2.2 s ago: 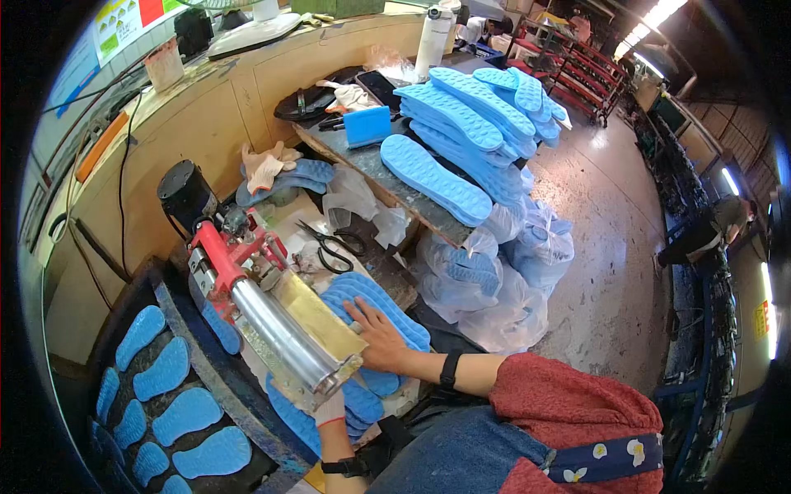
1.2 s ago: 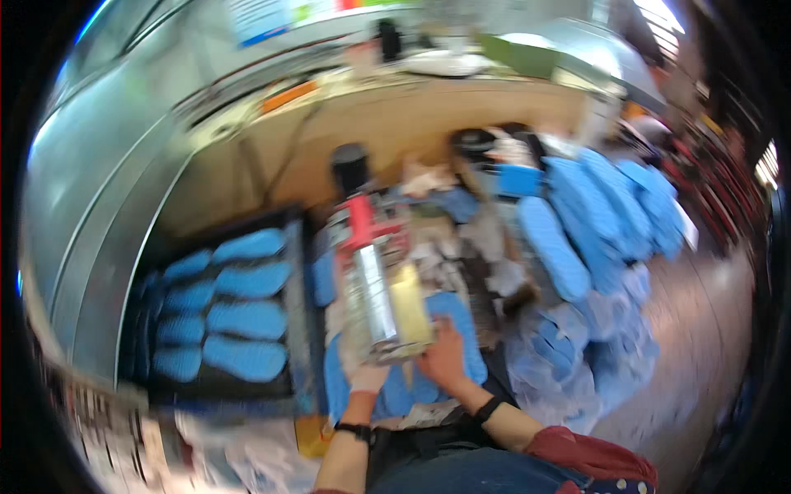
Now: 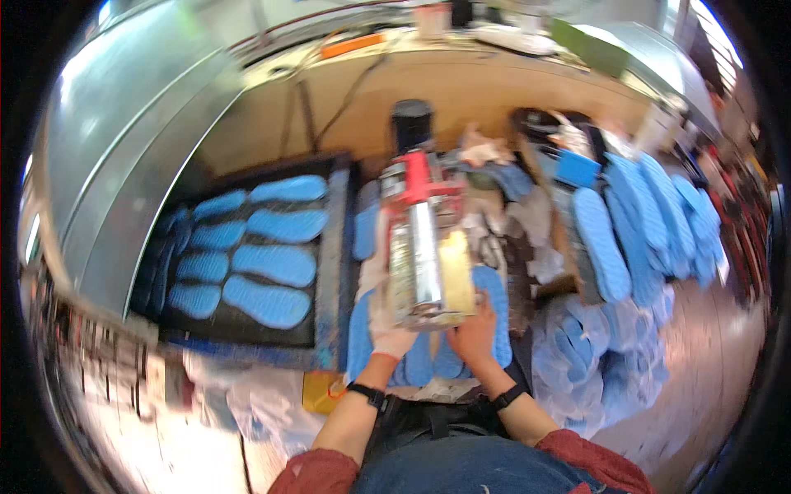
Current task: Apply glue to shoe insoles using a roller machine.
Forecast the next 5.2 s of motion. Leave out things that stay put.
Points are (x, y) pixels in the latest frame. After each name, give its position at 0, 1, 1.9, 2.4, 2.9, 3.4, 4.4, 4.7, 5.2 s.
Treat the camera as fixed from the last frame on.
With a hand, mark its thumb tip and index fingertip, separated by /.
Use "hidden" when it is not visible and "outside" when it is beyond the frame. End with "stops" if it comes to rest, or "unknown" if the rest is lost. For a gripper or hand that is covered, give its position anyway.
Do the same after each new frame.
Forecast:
blue textured shoe insole: (418, 356) (418, 356) (418, 356) (418, 356) (418, 356) (418, 356) (386, 248) (402, 250) (369, 280)
left hand: (414, 312)/(400, 295) (421, 306)/(404, 282) (421, 306)/(405, 283) (421, 306)/(404, 282) (421, 309)/(405, 283) (424, 311)/(412, 288) (375, 275)/(380, 243) (387, 268)/(396, 252) (354, 269)/(354, 247)
right hand: (450, 324)/(457, 301) (458, 326)/(467, 299) (459, 327)/(468, 301) (459, 326)/(469, 299) (457, 325)/(467, 297) (457, 325)/(468, 298) (454, 328)/(455, 327) stops

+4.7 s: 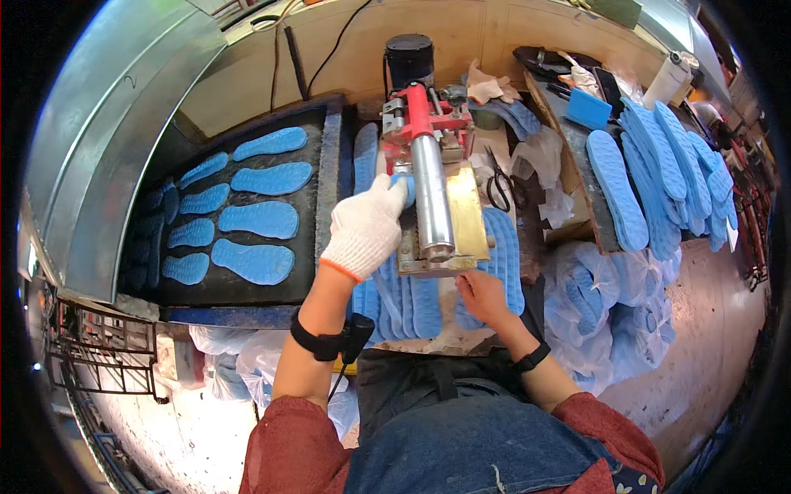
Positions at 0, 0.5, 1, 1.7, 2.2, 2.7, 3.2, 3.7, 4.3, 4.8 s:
blue textured shoe insole: (403, 189) (368, 223) (380, 191) (352, 182) (362, 179) (457, 305) (468, 293) stops
left hand: (386, 210)/(396, 192) (350, 214)/(349, 190) (383, 210)/(378, 190) (342, 183)/(332, 166) (376, 203)/(371, 182) (440, 270)/(448, 252) (423, 267)/(421, 242) (288, 193)/(284, 179) (328, 204)/(328, 189) (390, 238)/(384, 220)
right hand: (458, 279)/(460, 277) (461, 280)/(463, 278) (462, 280)/(466, 279) (462, 282)/(467, 281) (462, 279)/(465, 277) (512, 254)/(503, 255) (509, 278)/(502, 273) (361, 375)/(352, 345) (359, 363)/(357, 350) (483, 269)/(486, 275)

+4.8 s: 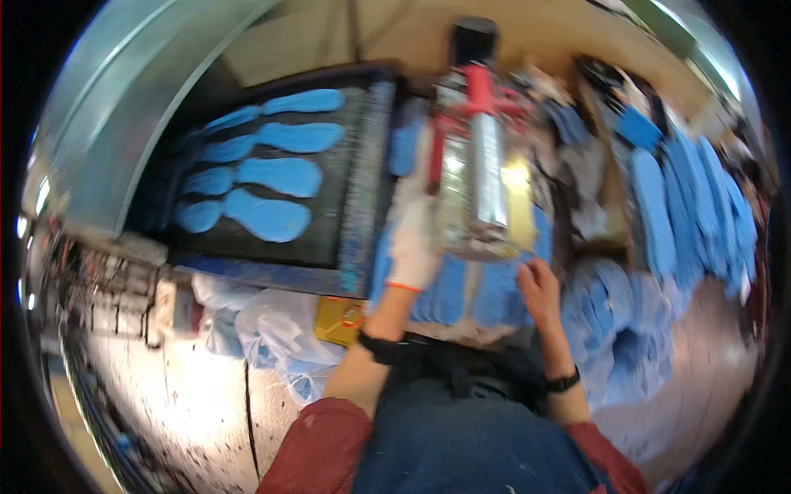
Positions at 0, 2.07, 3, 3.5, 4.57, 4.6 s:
left hand: (430, 216)/(427, 196) (412, 212)/(425, 203) (457, 220)/(453, 194) stops
right hand: (515, 265)/(516, 272) (514, 269)/(515, 271) (535, 267)/(532, 273) (534, 262)/(533, 268) (530, 270)/(529, 274) (530, 270)/(528, 274)

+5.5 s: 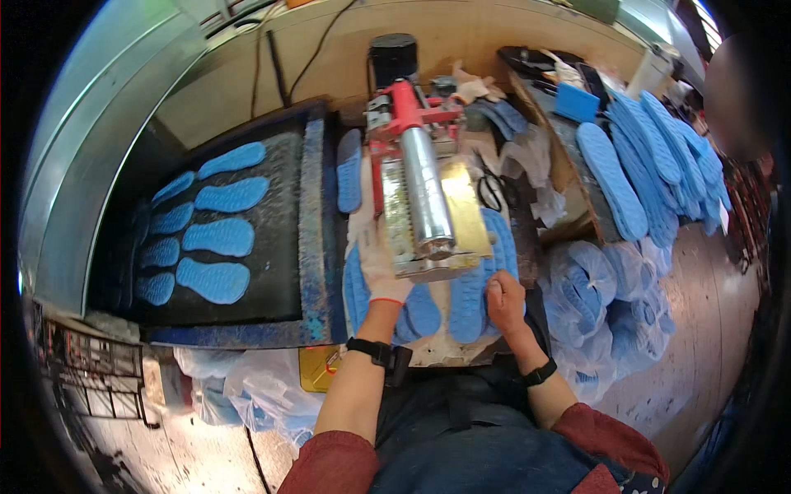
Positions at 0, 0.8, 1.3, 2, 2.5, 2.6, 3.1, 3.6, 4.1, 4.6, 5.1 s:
left hand: (411, 244)/(398, 222) (363, 242)/(376, 228) (401, 244)/(391, 229) (420, 237)/(404, 219) (418, 238)/(402, 221) (420, 240)/(403, 221) (412, 242)/(403, 222) (415, 243)/(405, 233) (428, 241)/(405, 215) (418, 238)/(404, 219) (420, 240)/(402, 221)
right hand: (494, 281)/(492, 284) (503, 267)/(493, 284) (496, 269)/(496, 273) (507, 280)/(502, 282) (507, 279)/(503, 287) (509, 277)/(505, 286) (501, 270)/(503, 284) stops

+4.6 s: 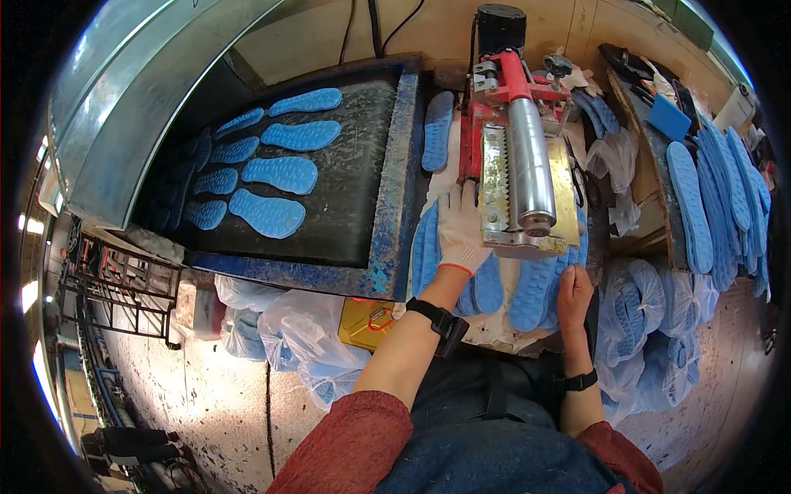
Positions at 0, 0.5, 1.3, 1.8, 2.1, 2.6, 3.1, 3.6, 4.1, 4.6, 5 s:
blue textured shoe insole: (533, 290) (533, 290) (533, 290) (533, 290) (533, 290) (533, 290) (533, 290) (517, 285) (520, 291) (572, 246) (549, 237)
left hand: (496, 214)/(485, 192) (497, 217)/(483, 194) (497, 216)/(487, 194) (484, 224)/(472, 199) (441, 204)/(460, 195) (491, 213)/(482, 191) (493, 216)/(477, 187) (489, 216)/(477, 189) (501, 219)/(488, 194) (480, 221)/(469, 196) (418, 186)/(406, 161)
right hand: (570, 267)/(569, 282) (570, 268)/(569, 282) (568, 268)/(568, 281) (561, 267)/(562, 277) (542, 267)/(554, 266) (543, 269)/(558, 267) (542, 272)/(556, 265) (529, 271)/(543, 252) (534, 271)/(535, 263) (572, 261)/(580, 235) (542, 264)/(555, 242)

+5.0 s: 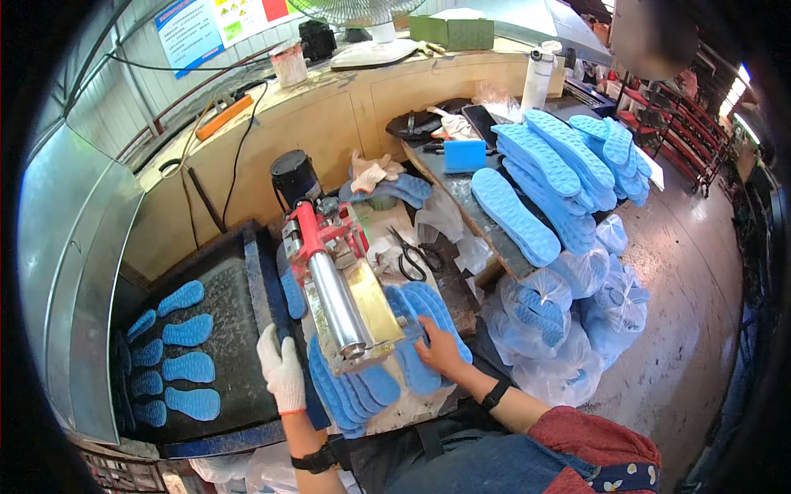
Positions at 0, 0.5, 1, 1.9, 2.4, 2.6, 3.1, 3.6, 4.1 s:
blue textured shoe insole: (407, 321) (420, 320) (420, 321) (420, 321) (420, 321) (422, 322) (420, 323) (423, 319) (429, 318)
left hand: (288, 341)/(272, 325) (298, 353)/(275, 337) (297, 352)/(270, 334) (298, 352)/(273, 337) (298, 352)/(273, 337) (298, 353)/(271, 335) (298, 354)/(267, 334) (298, 351)/(274, 338) (296, 347)/(270, 331)

